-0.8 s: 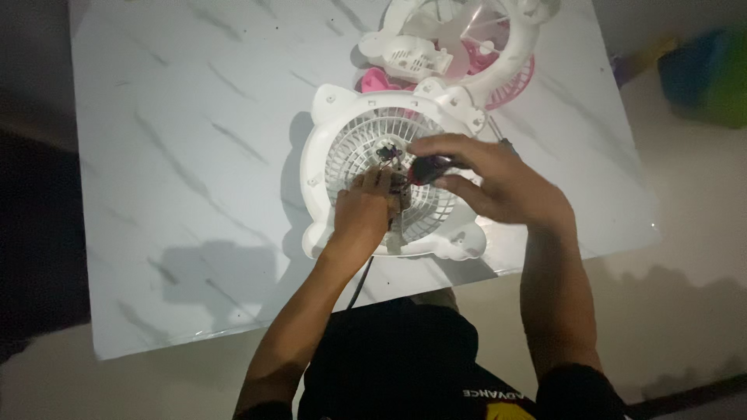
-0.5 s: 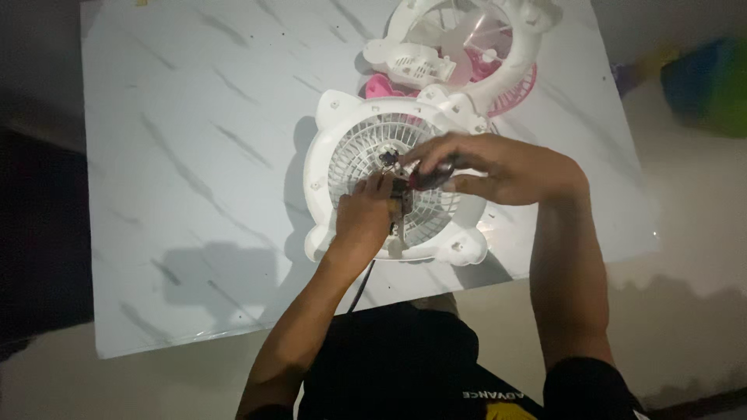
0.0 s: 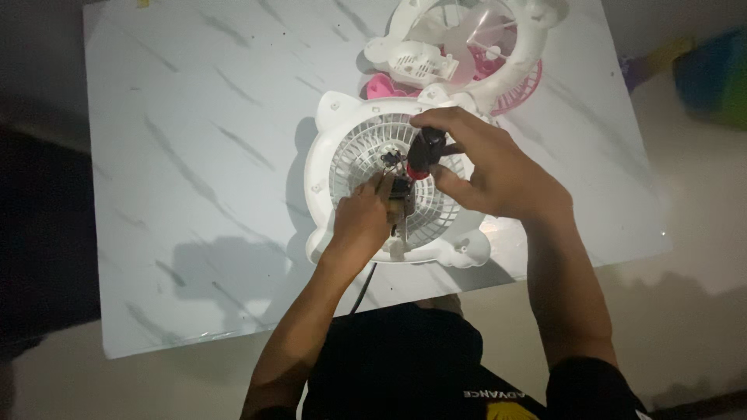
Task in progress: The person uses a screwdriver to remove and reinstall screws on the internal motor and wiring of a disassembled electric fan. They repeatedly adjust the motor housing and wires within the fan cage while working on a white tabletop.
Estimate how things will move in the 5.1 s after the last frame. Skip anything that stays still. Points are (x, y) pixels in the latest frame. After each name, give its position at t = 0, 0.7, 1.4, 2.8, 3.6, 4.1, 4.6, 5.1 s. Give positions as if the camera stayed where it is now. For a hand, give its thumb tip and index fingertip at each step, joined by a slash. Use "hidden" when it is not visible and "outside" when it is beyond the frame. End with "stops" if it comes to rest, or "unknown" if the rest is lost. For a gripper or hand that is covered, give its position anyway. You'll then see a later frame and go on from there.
red and black screwdriver: (420, 163) (411, 162) (502, 150) (455, 194) hidden hidden hidden hidden
left hand: (390, 216)/(388, 175) (390, 205)/(392, 169) (401, 184)/(402, 179) (398, 192)/(399, 181) (340, 177)/(318, 143) (330, 177)/(321, 140) stops
right hand: (434, 174)/(418, 123) (410, 182)/(409, 127) (543, 158)/(608, 133) (457, 218)/(484, 204) (417, 194)/(406, 183) (407, 191)/(398, 181) (407, 189)/(401, 179) (405, 195)/(404, 186)

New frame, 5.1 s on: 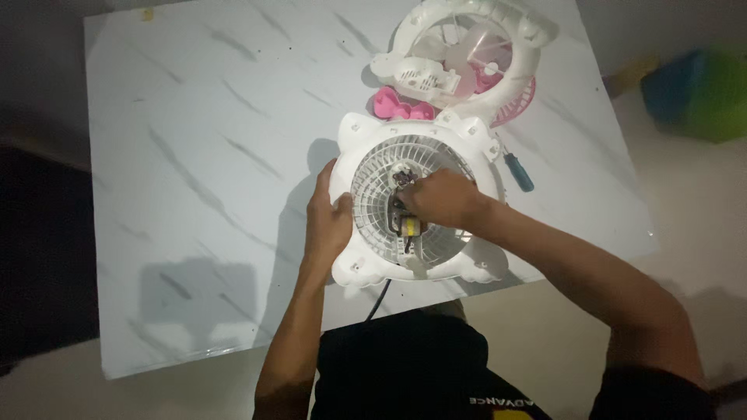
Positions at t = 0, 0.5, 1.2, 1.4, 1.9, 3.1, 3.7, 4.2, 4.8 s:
white fan housing with motor and cord: (414, 199) (415, 200) (400, 199) (400, 195) stops
left hand: (345, 195)/(334, 160) (344, 195)/(334, 160) (327, 202)/(322, 169) (322, 203)/(318, 172) (414, 211)/(411, 199) (393, 207)/(399, 202) (407, 230)/(399, 193) (398, 230)/(390, 231) (388, 236)/(388, 236)
right hand: (418, 210)/(416, 202) (418, 206)/(410, 199) (458, 184)/(470, 171) (491, 190)/(504, 168) (476, 210)/(471, 190) (481, 215)/(478, 192) (481, 215)/(476, 194) (484, 214)/(491, 186) (501, 217)/(500, 197)

